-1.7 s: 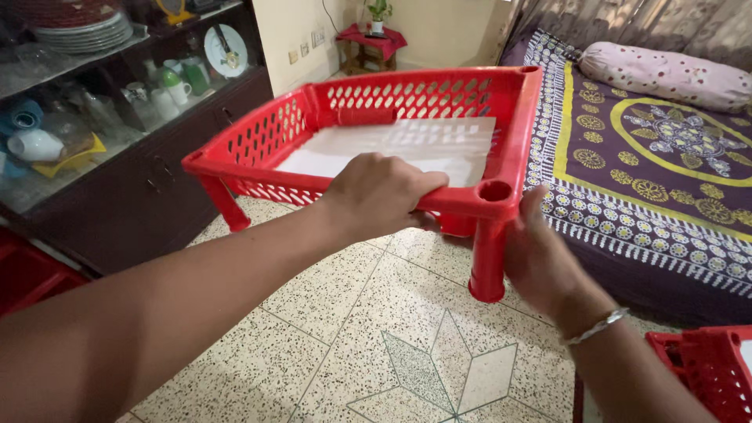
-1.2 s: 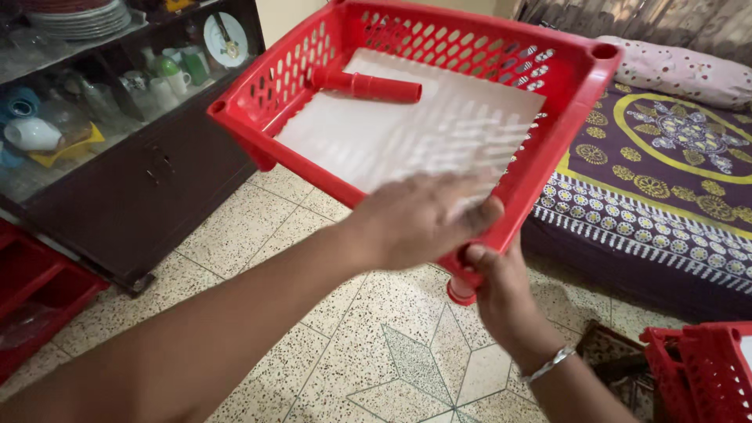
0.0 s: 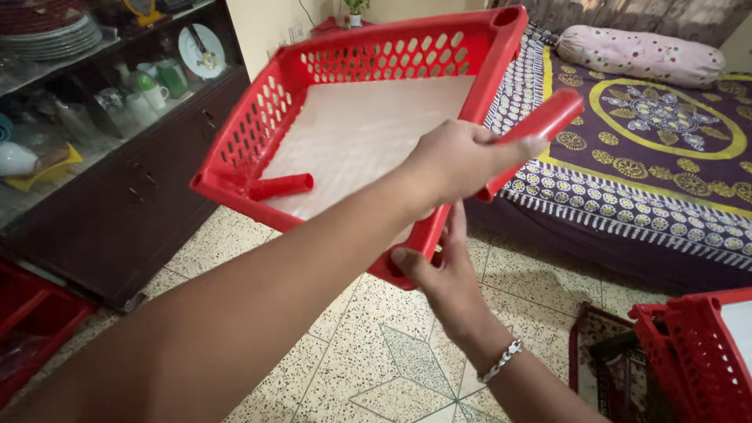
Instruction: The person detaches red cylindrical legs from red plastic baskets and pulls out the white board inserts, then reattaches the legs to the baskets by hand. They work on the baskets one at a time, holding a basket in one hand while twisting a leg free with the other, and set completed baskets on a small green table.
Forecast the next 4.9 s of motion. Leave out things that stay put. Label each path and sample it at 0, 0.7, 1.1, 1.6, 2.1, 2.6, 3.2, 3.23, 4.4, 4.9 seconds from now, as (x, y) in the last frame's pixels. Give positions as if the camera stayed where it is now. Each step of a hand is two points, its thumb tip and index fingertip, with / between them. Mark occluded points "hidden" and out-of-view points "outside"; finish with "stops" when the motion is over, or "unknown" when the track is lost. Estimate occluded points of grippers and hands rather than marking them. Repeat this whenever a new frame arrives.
red plastic basket with white liner: (364, 135) (418, 150) (449, 128) (466, 139) (499, 133) (519, 131) (513, 136) (516, 133) (464, 132) (435, 138)
red cylindrical leg: (535, 135) (517, 192) (518, 224) (517, 227) (560, 215) (625, 208) (627, 210) (627, 210) (656, 118) (591, 103)
left hand: (543, 149)/(498, 173) (484, 224)/(475, 179) (539, 187)/(501, 101) (577, 178)/(517, 135) (627, 180)/(632, 72) (645, 150)/(658, 55) (624, 164)/(629, 82) (626, 165)/(631, 83) (570, 111)/(544, 36) (518, 123)/(510, 46)
right hand: (396, 256)/(432, 190) (499, 173)/(455, 171) (507, 203)/(483, 193) (492, 210)/(469, 178) (532, 199)/(501, 170) (579, 198)/(546, 167) (585, 199)/(544, 163) (585, 200)/(546, 163) (597, 134)/(643, 96) (564, 109)/(595, 96)

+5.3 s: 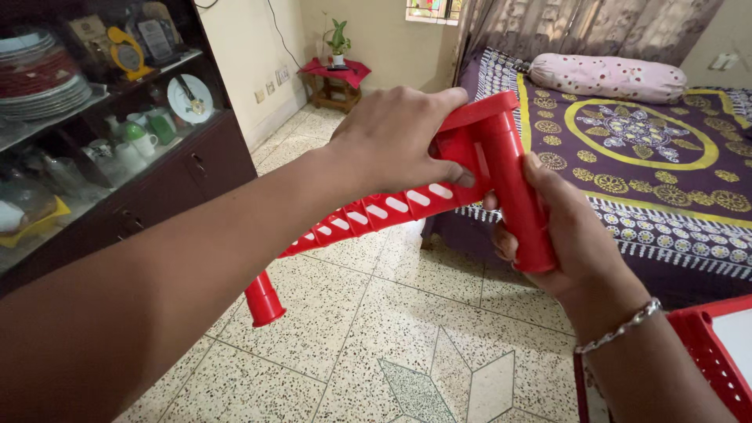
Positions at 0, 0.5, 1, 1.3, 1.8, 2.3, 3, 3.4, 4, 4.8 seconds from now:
red plastic basket with white liner: (382, 194) (377, 157) (380, 172) (379, 186) (381, 164) (399, 212) (473, 182) (485, 186) (472, 188) (441, 213)
red cylindrical leg: (517, 197) (503, 174) (495, 174) (498, 181) (427, 329) stops
red cylindrical leg: (365, 144) (365, 144) (365, 144) (365, 144) (365, 144) (365, 144) (365, 144) (365, 144) (365, 144) (446, 222)
left hand: (468, 185)/(455, 107) (467, 160)/(457, 86) (455, 159)/(439, 97) (453, 171)/(442, 104) (441, 224)/(441, 196) (410, 314)/(424, 280) (458, 258)/(457, 256) (414, 257)/(424, 253) (485, 286)/(479, 258) (428, 285)/(435, 285)
right hand: (538, 159)/(502, 172) (572, 143)/(527, 169) (529, 184)/(514, 185) (539, 186)/(507, 196) (556, 146)/(508, 166) (484, 226)/(483, 229) (483, 239)/(488, 241) (609, 213)/(546, 223) (559, 241)/(532, 244) (428, 260)/(421, 227)

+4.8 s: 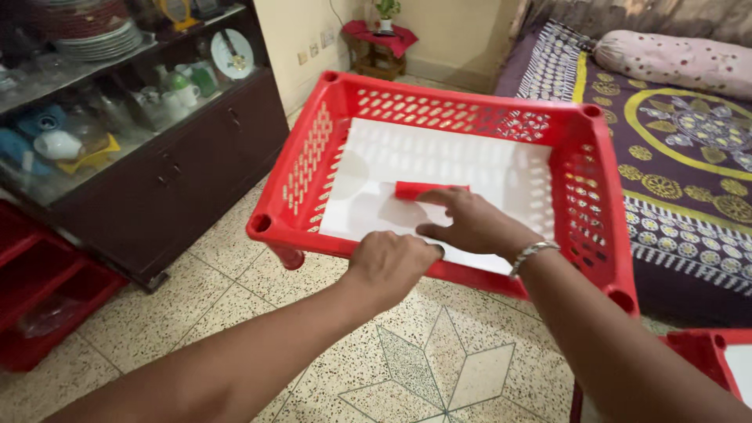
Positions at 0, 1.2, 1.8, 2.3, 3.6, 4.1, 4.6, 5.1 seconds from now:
red plastic basket with white liner: (441, 188) (343, 137) (297, 164) (304, 193) (399, 203) (409, 183) (393, 216) (380, 222)
red cylindrical leg: (430, 193) (501, 204) (419, 221) (427, 214) (608, 161) (627, 153) (600, 189) (592, 210)
left hand: (416, 256)/(424, 257) (325, 186)/(338, 165) (377, 209)/(388, 190) (384, 203)/(399, 159) (499, 174)/(530, 87) (505, 143)/(543, 35) (484, 183)/(531, 89) (481, 192)/(533, 95)
right hand: (422, 232)/(423, 200) (560, 147)/(531, 154) (439, 184)/(434, 190) (455, 157)/(444, 172) (568, 162)/(578, 134) (569, 178)/(611, 155) (554, 200)/(572, 195) (585, 193)/(543, 228)

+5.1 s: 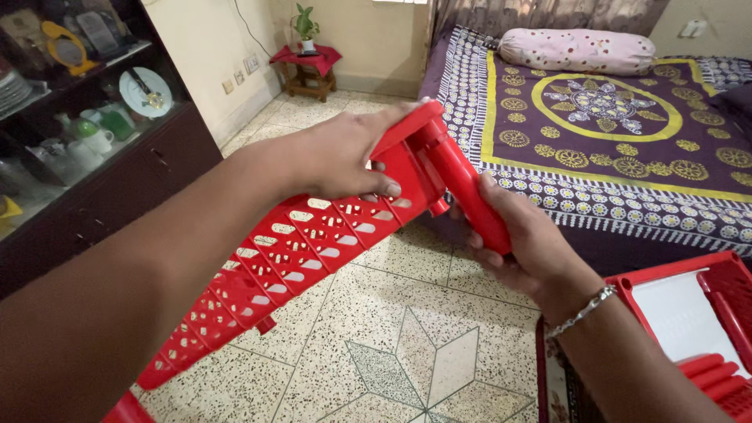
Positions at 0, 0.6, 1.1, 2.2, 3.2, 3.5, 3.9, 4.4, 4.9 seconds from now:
red plastic basket with white liner: (305, 241) (327, 186) (333, 189) (303, 241) (316, 230) (318, 236) (300, 274) (302, 266) (325, 262)
red cylindrical leg: (470, 196) (453, 166) (451, 178) (452, 237) (438, 207) (444, 209) (446, 232) (447, 258) (442, 262)
left hand: (397, 194)/(425, 98) (381, 156)/(437, 70) (416, 193)/(452, 75) (415, 211)/(447, 152) (399, 195)/(425, 135) (410, 202)/(437, 145) (412, 229)/(438, 171) (411, 240)/(448, 178) (408, 246)/(423, 168)
right hand: (490, 179)/(463, 217) (432, 202)/(456, 188) (436, 174)/(462, 198) (457, 197)/(438, 244) (420, 242)/(458, 238) (432, 231)/(449, 228) (434, 271)/(446, 269) (432, 304)/(446, 292) (420, 289)/(433, 291)

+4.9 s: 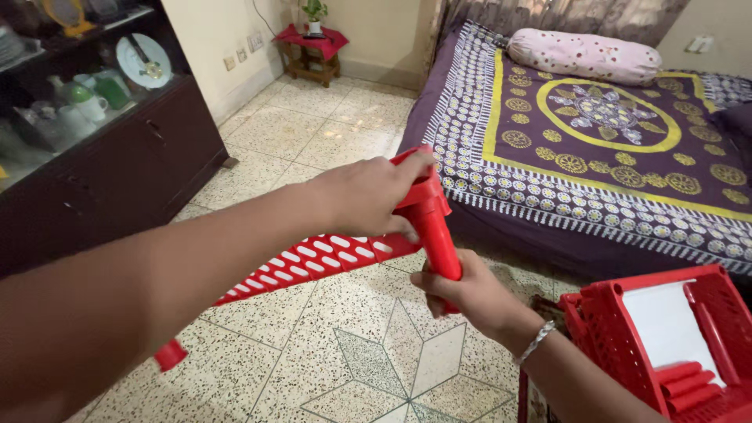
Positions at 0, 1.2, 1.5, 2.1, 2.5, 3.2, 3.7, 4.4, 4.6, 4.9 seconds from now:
red plastic basket with white liner: (323, 247) (496, 194) (616, 248) outside outside outside outside outside outside outside
red cylindrical leg: (441, 255) (477, 359) hidden hidden hidden hidden hidden hidden hidden hidden
stack of red baskets holding tubes: (660, 341) (660, 341) (660, 341) (660, 341) (660, 341) (660, 341) (660, 341) (705, 318) (700, 316) (711, 318)
left hand: (408, 237)/(429, 159) (494, 286)/(464, 254) (611, 405)/(584, 320) outside outside outside/(515, 383) (505, 348)/(538, 334) (529, 326)/(547, 327) (528, 321)/(538, 325) (540, 326)/(543, 332)
right hand: (416, 281)/(429, 283) (592, 354)/(566, 340) outside/(641, 401) outside outside outside outside outside outside outside

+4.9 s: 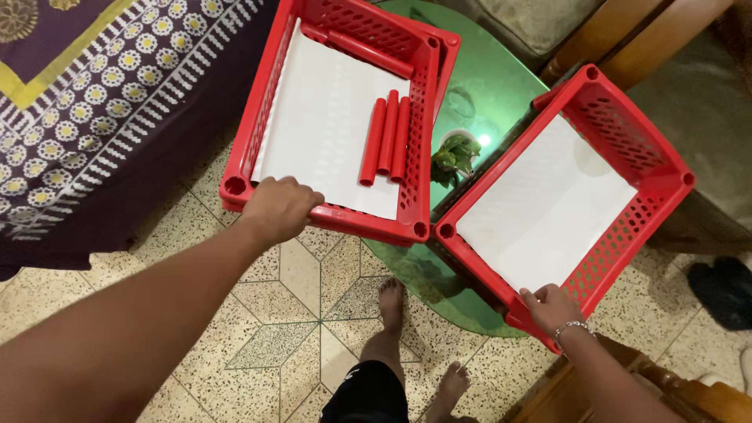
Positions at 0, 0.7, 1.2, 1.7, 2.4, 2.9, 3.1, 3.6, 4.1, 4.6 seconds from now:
stack of red baskets holding tubes: (337, 118) (318, 181) (336, 179) (325, 162) (314, 134) (315, 128) (314, 126) (314, 137) (311, 132) (324, 134)
left hand: (304, 213)/(314, 208) (312, 225)/(321, 223) (328, 219)/(335, 216) (312, 202)/(322, 199) (289, 173)/(289, 169) (291, 174)/(289, 167) (294, 176)/(296, 171) (283, 174)/(259, 182) (165, 150)/(190, 142) (285, 89)/(293, 100)
right hand: (522, 292)/(538, 301) (496, 204)/(520, 200) (436, 205)/(467, 202) (436, 206)/(429, 207) (420, 176)/(413, 181) (417, 167)/(413, 166) (420, 161)/(414, 165) (424, 164)/(420, 169) (431, 169)/(425, 176) (438, 244)/(440, 234)

